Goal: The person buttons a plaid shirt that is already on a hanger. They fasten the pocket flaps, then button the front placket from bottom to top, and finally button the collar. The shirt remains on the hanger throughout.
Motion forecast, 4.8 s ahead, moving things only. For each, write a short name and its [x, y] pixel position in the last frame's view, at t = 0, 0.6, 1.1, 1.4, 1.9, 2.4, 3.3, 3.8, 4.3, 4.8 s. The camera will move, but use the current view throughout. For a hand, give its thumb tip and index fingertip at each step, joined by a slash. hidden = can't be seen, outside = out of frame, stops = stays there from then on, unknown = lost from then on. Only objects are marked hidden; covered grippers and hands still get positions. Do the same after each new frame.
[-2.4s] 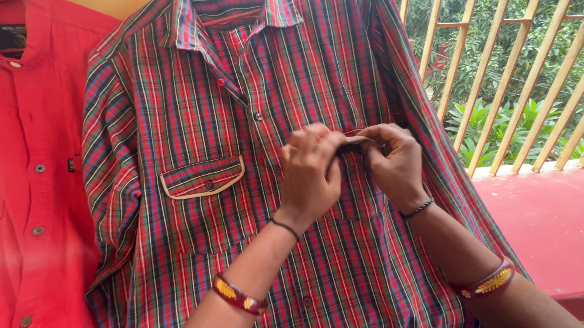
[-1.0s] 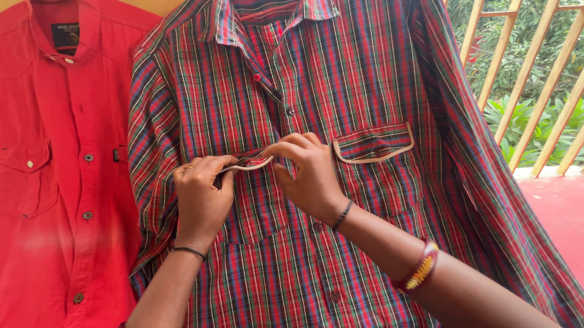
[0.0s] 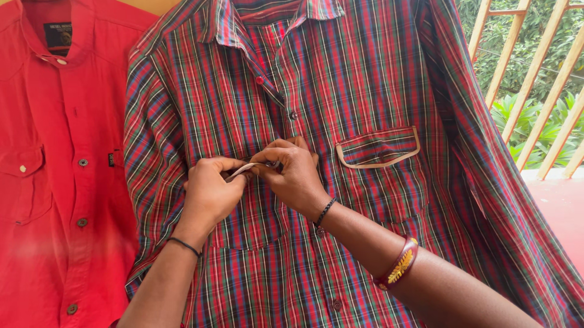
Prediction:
left hand: [245, 174]/[248, 166] [246, 171]/[248, 162] [250, 174]/[252, 163] [251, 172]/[254, 167] [253, 171]/[252, 167] [255, 173]/[255, 169] [258, 175]/[255, 172] [257, 172]/[255, 171] [259, 173]/[257, 174] [258, 176]/[255, 177]
right hand: [249, 169]/[252, 164] [249, 171]/[256, 165] [258, 173]/[257, 165] [255, 175]/[257, 169] [264, 171]/[259, 167] [263, 173]/[262, 169] [262, 177]/[262, 172] [262, 176]/[261, 171] [264, 176]/[263, 174] [263, 180]/[265, 177]

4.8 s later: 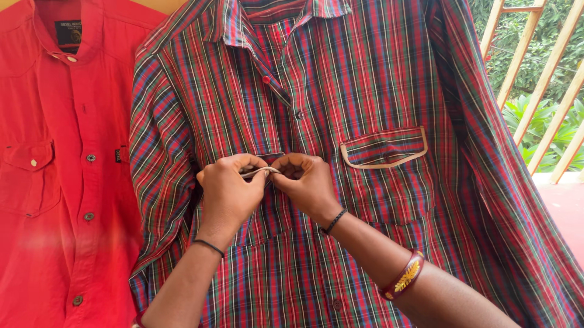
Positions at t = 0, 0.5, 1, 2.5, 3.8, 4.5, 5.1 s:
left hand: [266, 169]/[263, 170] [261, 170]/[259, 151] [262, 170]/[249, 155] [266, 176]/[247, 166] [269, 183]/[252, 171] [270, 181]/[254, 169] [267, 184]/[253, 173]

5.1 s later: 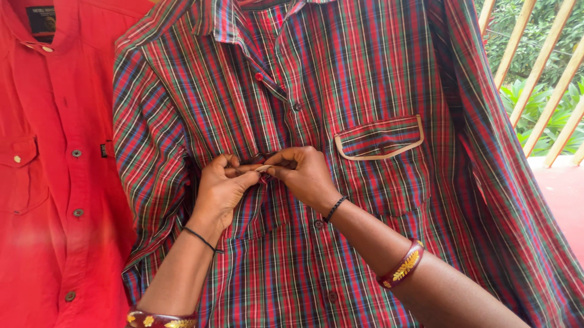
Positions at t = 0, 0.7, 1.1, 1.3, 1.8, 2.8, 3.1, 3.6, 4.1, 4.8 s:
red plaid shirt: [308, 166] [313, 162] [305, 171] [305, 171] [313, 154] [307, 162] [307, 163] [307, 164] [307, 162] [308, 157]
left hand: [255, 173]/[241, 163] [253, 190]/[255, 177] [248, 208]/[243, 186] [296, 213]/[294, 194] [312, 222]/[303, 207] [317, 227]/[317, 225] [314, 226]/[314, 234] [317, 228]/[316, 237] [320, 226]/[319, 237] [322, 224]/[322, 227]
right hand: [267, 169]/[266, 164] [296, 180]/[290, 150] [331, 205]/[321, 188] [342, 215]/[335, 202] [339, 236]/[330, 221] [326, 231]/[322, 218] [325, 230]/[323, 219] [326, 232]/[324, 223] [326, 228]/[325, 220] [329, 226]/[332, 225]

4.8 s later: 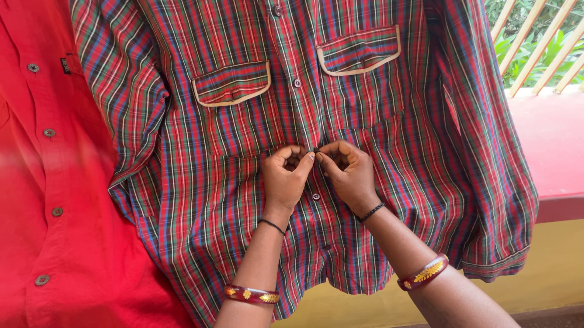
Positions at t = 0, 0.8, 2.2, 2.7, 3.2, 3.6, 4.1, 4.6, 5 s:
red plaid shirt: [297, 83] [298, 83] [297, 70] [294, 66] [293, 76] [298, 76] [294, 75] stops
left hand: [311, 153]/[311, 156] [311, 153]/[312, 155] [306, 183]/[303, 185] [316, 186]/[307, 177] [312, 186]/[304, 187] [311, 185]/[309, 189] [312, 187]/[309, 192] [321, 193]/[321, 197] [322, 195]/[323, 197]
right hand: [317, 155]/[320, 155] [328, 153]/[323, 147] [333, 177]/[324, 174] [331, 186]/[326, 181] [336, 191]/[329, 187] [321, 200]/[325, 191] [325, 194]/[326, 192] [335, 193]/[330, 189] [330, 197]/[326, 189]

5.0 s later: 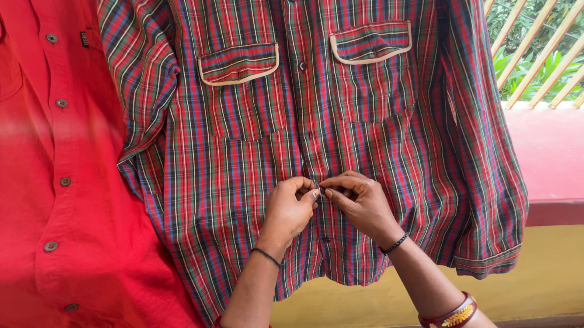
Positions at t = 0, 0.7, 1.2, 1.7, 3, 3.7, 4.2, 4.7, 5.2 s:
red plaid shirt: [302, 67] [304, 65] [305, 65] [304, 64] [322, 48] [322, 48] [308, 58] stops
left hand: [318, 190]/[318, 193] [320, 191]/[321, 192] [322, 192]/[322, 193] [318, 187]/[321, 188] [309, 125]/[294, 97] [309, 66]/[295, 46] [298, 69]/[298, 64] [303, 68]/[299, 58] [305, 67]/[296, 56]
right hand: [325, 193]/[322, 185] [328, 190]/[331, 189] [327, 193]/[329, 191] [321, 200]/[324, 187] [373, 132]/[370, 118] [360, 93]/[353, 83] [317, 70]/[312, 64] [309, 65]/[309, 62] [315, 64]/[313, 56]

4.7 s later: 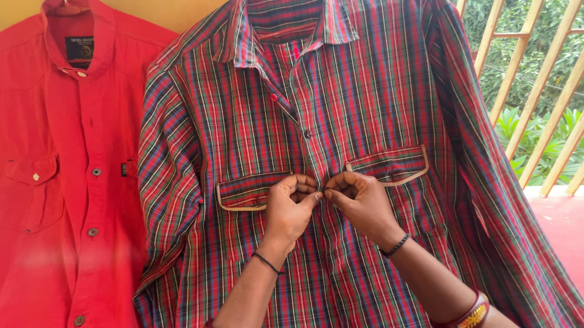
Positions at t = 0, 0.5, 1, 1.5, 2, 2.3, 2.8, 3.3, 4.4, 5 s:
red plaid shirt: [322, 193] [326, 192] [322, 189] [320, 189] [320, 190] [317, 192] [319, 193] [324, 206] [349, 200] [336, 180]
left hand: [320, 194]/[317, 184] [323, 193]/[313, 183] [316, 161]/[307, 156] [306, 130]/[304, 130] [305, 133]/[308, 135] [305, 137]/[310, 140] [312, 140]/[311, 140] [276, 151]/[280, 150] [345, 220]/[322, 173] [343, 272]/[332, 239]
right hand: [326, 192]/[326, 188] [332, 191]/[330, 183] [336, 185]/[330, 173] [323, 135]/[318, 129] [313, 135]/[314, 135] [314, 138]/[317, 136] [315, 147]/[316, 135] [345, 151]/[346, 142] [364, 231]/[355, 220] [377, 287]/[369, 278]

